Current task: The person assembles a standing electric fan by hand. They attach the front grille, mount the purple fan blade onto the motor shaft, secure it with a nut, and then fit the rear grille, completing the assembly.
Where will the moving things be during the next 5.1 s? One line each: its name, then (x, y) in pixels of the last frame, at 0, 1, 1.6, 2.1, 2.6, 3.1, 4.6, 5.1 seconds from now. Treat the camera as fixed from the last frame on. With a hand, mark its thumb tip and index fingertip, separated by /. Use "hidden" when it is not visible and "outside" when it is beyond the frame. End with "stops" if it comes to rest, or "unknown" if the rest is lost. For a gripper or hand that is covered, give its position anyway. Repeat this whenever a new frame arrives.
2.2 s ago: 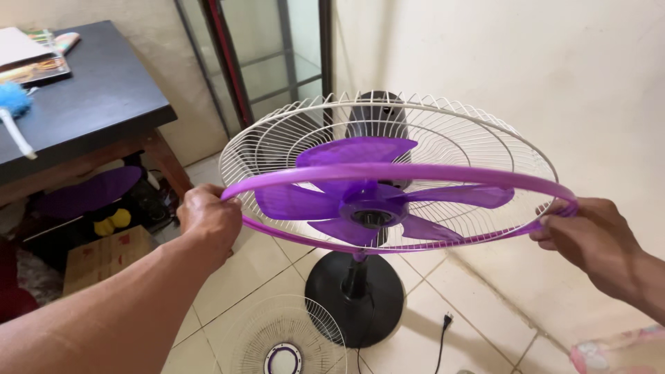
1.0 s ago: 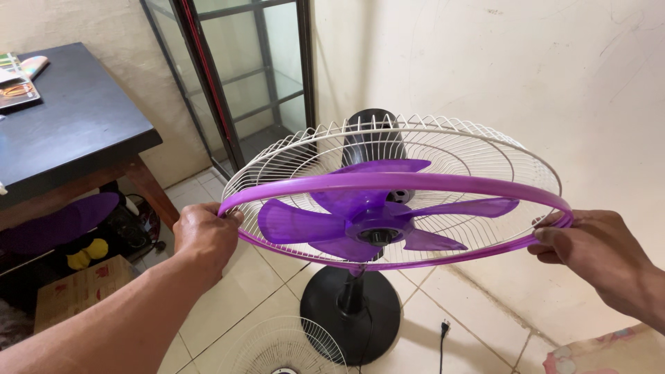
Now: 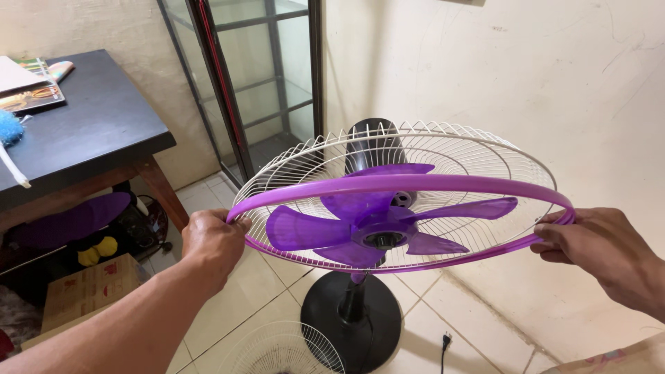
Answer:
purple plastic rim ring: (400, 223) (397, 212) (395, 210) (412, 212) (396, 200) (399, 191) (417, 187) (417, 187)
left hand: (249, 221)/(243, 223) (358, 154)/(352, 151) (380, 151)/(347, 139) (277, 192)/(264, 178) (229, 192)/(221, 194) (264, 229)/(215, 219) (249, 347)/(220, 319) outside
right hand: (543, 227)/(539, 236) (479, 166)/(512, 158) (470, 164)/(521, 168) (512, 199)/(551, 164) (515, 232)/(521, 236) (480, 263)/(474, 261) (344, 347)/(355, 333) outside

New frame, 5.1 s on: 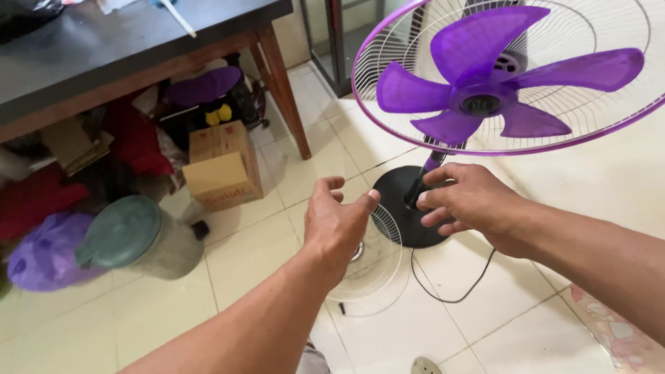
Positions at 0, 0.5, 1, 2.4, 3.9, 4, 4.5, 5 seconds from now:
white wire front grille: (359, 252) (359, 252) (359, 252) (522, 145) (501, 83) (507, 81) (507, 74) (496, 75)
left hand: (374, 190)/(338, 181) (361, 268)/(347, 252) (349, 300)/(351, 295) outside (354, 35)/(375, 61) (354, 32)/(373, 65) (389, 0)/(363, 44) (397, 20)/(357, 39)
right hand: (418, 197)/(428, 184) (392, 243)/(398, 231) (389, 265)/(392, 260) outside outside/(660, 55) outside/(661, 54) outside outside/(661, 41)

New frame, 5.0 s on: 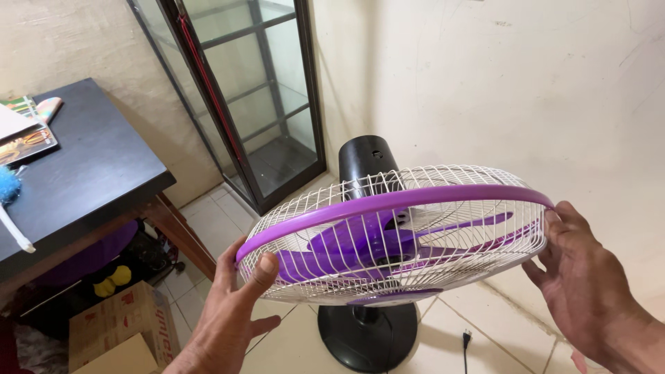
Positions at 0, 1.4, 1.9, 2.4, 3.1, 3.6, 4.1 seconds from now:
white wire front grille: (397, 265) (413, 267) (398, 287) (412, 256) (412, 248) (419, 227) (426, 226)
left hand: (262, 255)/(237, 244) (243, 243)/(259, 258) (279, 336)/(217, 268) (319, 329)/(243, 265) (324, 321)/(254, 260) (315, 307)/(253, 253) (324, 324)/(258, 255)
right hand: (552, 220)/(538, 209) (554, 260)/(552, 243) (536, 246)/(534, 243) (495, 241)/(497, 236) (480, 233)/(489, 246) (464, 230)/(450, 225) (443, 237)/(443, 235)

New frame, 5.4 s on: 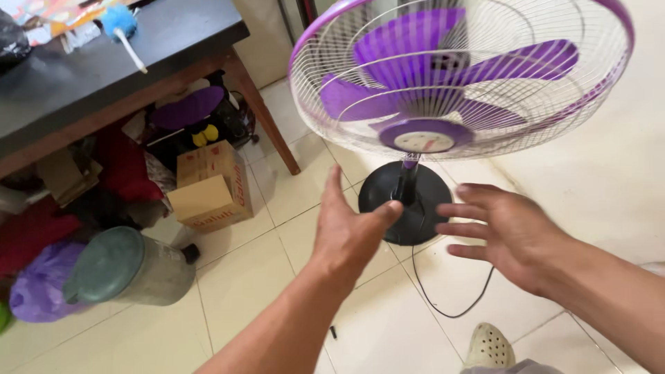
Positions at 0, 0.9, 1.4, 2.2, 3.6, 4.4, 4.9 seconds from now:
small black knob pin: (334, 332) (334, 332) (366, 318) (536, 244) (450, 15) outside outside
left hand: (397, 206)/(333, 169) (337, 316)/(316, 295) (335, 339)/(324, 326) (524, 272)/(517, 186) (447, 49)/outside outside (507, 83)/outside
right hand: (465, 189)/(463, 197) (340, 308)/(348, 292) (373, 319)/(376, 308) (565, 232)/(549, 218) (451, 9)/(450, 11) outside (589, 82)/(585, 41)

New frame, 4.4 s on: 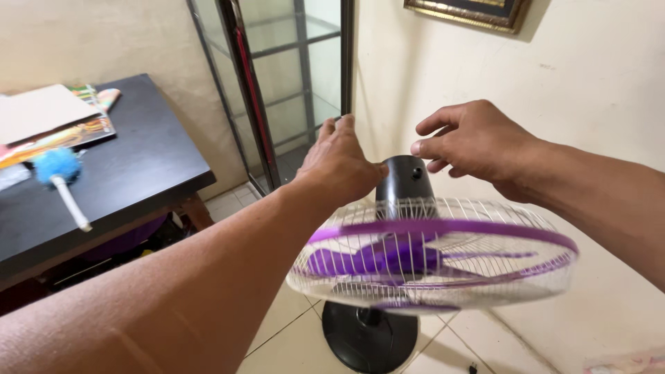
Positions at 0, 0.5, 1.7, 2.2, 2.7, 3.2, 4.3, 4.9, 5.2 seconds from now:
white wire front grille: (426, 286) (426, 286) (426, 286) (426, 286) (407, 281) (389, 283) outside outside outside
left hand: (390, 175)/(344, 117) outside/(417, 354) unknown
right hand: (413, 149)/(422, 139) outside unknown

